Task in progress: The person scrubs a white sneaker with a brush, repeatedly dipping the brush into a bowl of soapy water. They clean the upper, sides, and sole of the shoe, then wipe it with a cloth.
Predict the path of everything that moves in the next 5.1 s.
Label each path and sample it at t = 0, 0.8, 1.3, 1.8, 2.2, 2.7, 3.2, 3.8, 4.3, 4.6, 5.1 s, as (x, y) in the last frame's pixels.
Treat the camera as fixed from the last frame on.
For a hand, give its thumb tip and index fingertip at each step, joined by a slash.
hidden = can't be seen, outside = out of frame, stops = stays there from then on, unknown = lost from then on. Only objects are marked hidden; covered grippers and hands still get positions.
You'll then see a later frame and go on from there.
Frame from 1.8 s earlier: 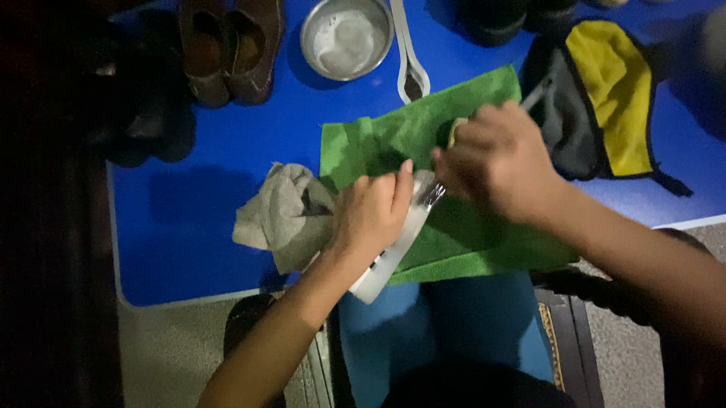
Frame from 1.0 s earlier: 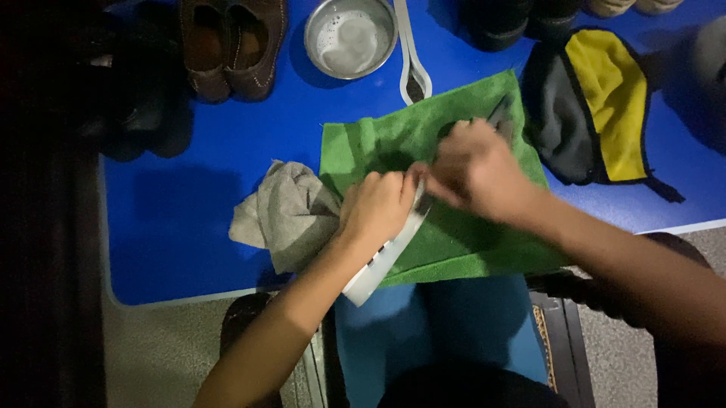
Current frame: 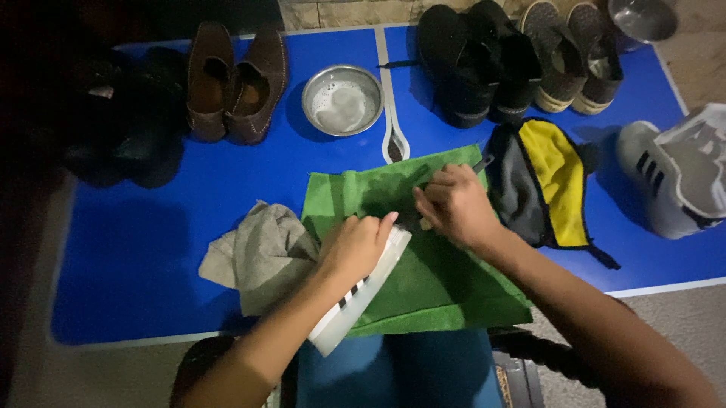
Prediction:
thin black cleaning brush: (445, 193) (435, 200) (431, 212) (430, 215) (436, 204) (427, 215) (429, 211) (425, 217) (430, 210) stops
right hand: (413, 195)/(436, 208) (404, 199)/(428, 215) (398, 215)/(419, 225) (398, 217)/(422, 230) (407, 204)/(432, 220) (394, 217)/(417, 233) (398, 214)/(420, 227) (393, 216)/(417, 231) (401, 206)/(422, 221) (399, 209)/(420, 223) (406, 200)/(428, 218)

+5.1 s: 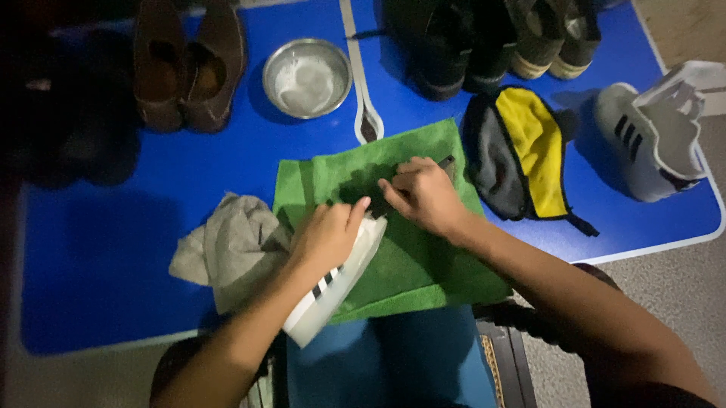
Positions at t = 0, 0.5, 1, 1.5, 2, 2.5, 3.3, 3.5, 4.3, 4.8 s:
white sneaker with black stripes: (335, 277) (339, 278) (339, 279) (345, 277) (374, 260) (376, 262) (377, 258) (375, 257) (380, 251) (377, 251)
thin black cleaning brush: (411, 187) (414, 189) (410, 190) (418, 203) (435, 208) (440, 201) (441, 212) (439, 215) (442, 193) (440, 213)
left hand: (368, 199)/(348, 231) (368, 200)/(354, 232) (369, 202)/(352, 233) (372, 215)/(352, 238) (375, 240)/(374, 221) (368, 263)/(381, 230) (365, 233)/(380, 224) (358, 229)/(377, 219) stops
right hand: (382, 183)/(407, 199) (379, 191)/(403, 204) (375, 193)/(405, 207) (381, 210)/(411, 226) (409, 199)/(437, 219) (405, 188)/(436, 216) (401, 203)/(437, 230) (407, 202)/(436, 230) (413, 181)/(444, 207) (407, 197)/(441, 224)

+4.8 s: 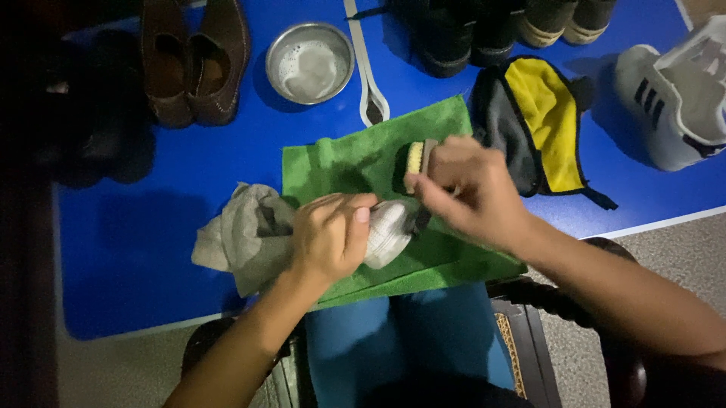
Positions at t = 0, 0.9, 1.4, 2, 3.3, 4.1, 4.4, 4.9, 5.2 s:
white sneaker with black stripes: (380, 233) (382, 236) (380, 250) (368, 242) (324, 197) (268, 167) (258, 167) stops
thin black cleaning brush: (439, 193) (442, 188) (441, 201) (433, 196) (400, 117) (344, 60) (350, 66) (343, 70) (342, 63)
left hand: (361, 208)/(379, 199) (365, 208)/(382, 201) (365, 235)/(382, 216) (330, 287)/(373, 213) (264, 176)/(306, 165) (217, 165)/(207, 156) (198, 161)/(222, 143) (203, 172)/(236, 148) (203, 166)/(229, 146)
right hand: (405, 179)/(441, 204) (411, 177)/(443, 205) (409, 187)/(436, 221) (398, 187)/(435, 214) (380, 102)/(401, 129) (338, 63)/(344, 60) (348, 69)/(357, 62) (342, 71)/(352, 68) (341, 67)/(340, 61)

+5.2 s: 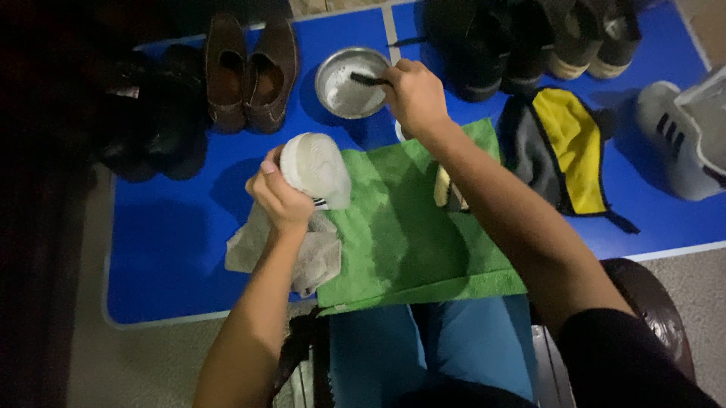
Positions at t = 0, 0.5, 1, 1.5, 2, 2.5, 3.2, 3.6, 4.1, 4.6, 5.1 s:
white sneaker with black stripes: (314, 171) (369, 206) (391, 214) (391, 235) (383, 246) stops
thin black cleaning brush: (386, 82) (409, 67) (460, 180) (471, 182) (462, 187) (454, 184) (461, 166) (453, 177) (461, 163) (454, 167) (449, 175)
left hand: (268, 163)/(287, 147) (335, 198)/(362, 177) (373, 192)/(385, 182) (399, 185)/(382, 211) (398, 182)/(377, 215) (400, 176)/(384, 202) (403, 178)/(385, 201) (401, 178)/(383, 206) (403, 181)/(382, 207) (406, 190)/(387, 213) (410, 186)/(387, 208)
right hand: (384, 85)/(383, 80) (418, 77)/(414, 67) (439, 175)/(460, 183) (436, 185)/(461, 192) (418, 196)/(443, 208) (415, 189)/(436, 202) (426, 170)/(444, 183) (413, 183)/(433, 194) (427, 163)/(446, 178) (421, 178)/(441, 187) (414, 183)/(438, 195)

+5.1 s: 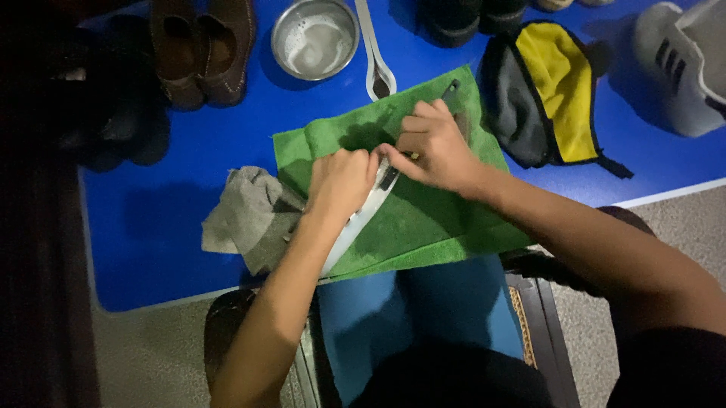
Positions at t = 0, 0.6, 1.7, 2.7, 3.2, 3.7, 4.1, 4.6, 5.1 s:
white sneaker with black stripes: (355, 218) (358, 212) (367, 207) (366, 205) (353, 217) stops
thin black cleaning brush: (420, 134) (418, 137) (442, 120) (447, 116) (423, 139) (430, 127) (425, 136) (425, 128) (423, 127)
left hand: (379, 151)/(360, 176) (373, 150)/(359, 173) (387, 150)/(366, 174) (384, 149)/(365, 173) (379, 152)/(363, 172) (373, 150)/(359, 172) (364, 164)/(362, 175) (361, 178)/(355, 175) (362, 178)/(355, 175)
right hand: (383, 146)/(409, 157) (383, 149)/(410, 160) (405, 128)/(427, 140) (410, 121)/(430, 136) (387, 152)/(408, 162) (396, 133)/(417, 148) (387, 140)/(411, 156) (389, 129)/(410, 146) (385, 135)/(407, 149)

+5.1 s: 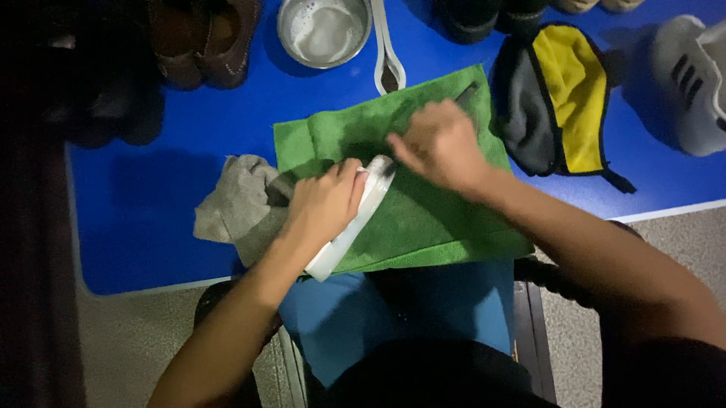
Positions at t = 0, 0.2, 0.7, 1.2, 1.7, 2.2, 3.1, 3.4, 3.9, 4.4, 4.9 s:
white sneaker with black stripes: (349, 219) (344, 219) (350, 218) (351, 219) (357, 226) (364, 223) (360, 220) (358, 218) (396, 203) (396, 210) (387, 209)
thin black cleaning brush: (431, 129) (420, 148) (433, 126) (428, 132) (427, 144) (449, 123) (442, 136) (439, 134) (462, 151) (462, 154) (443, 158)
left hand: (363, 177)/(356, 173) (363, 177)/(356, 171) (364, 177)/(356, 170) (366, 181)/(356, 174) (372, 192)/(359, 182) (374, 199)/(360, 189) (378, 208)/(368, 174) (377, 211)/(359, 176) (406, 231)/(378, 189) (401, 234)/(397, 189) (372, 240)/(384, 182)
right hand: (391, 134)/(412, 150) (381, 153)/(406, 168) (395, 127)/(419, 146) (387, 144)/(412, 155) (386, 159)/(414, 171) (408, 126)/(434, 141) (406, 132)/(431, 154) (406, 126)/(429, 151) (437, 136)/(477, 156) (417, 161)/(443, 174) (416, 137)/(441, 165)

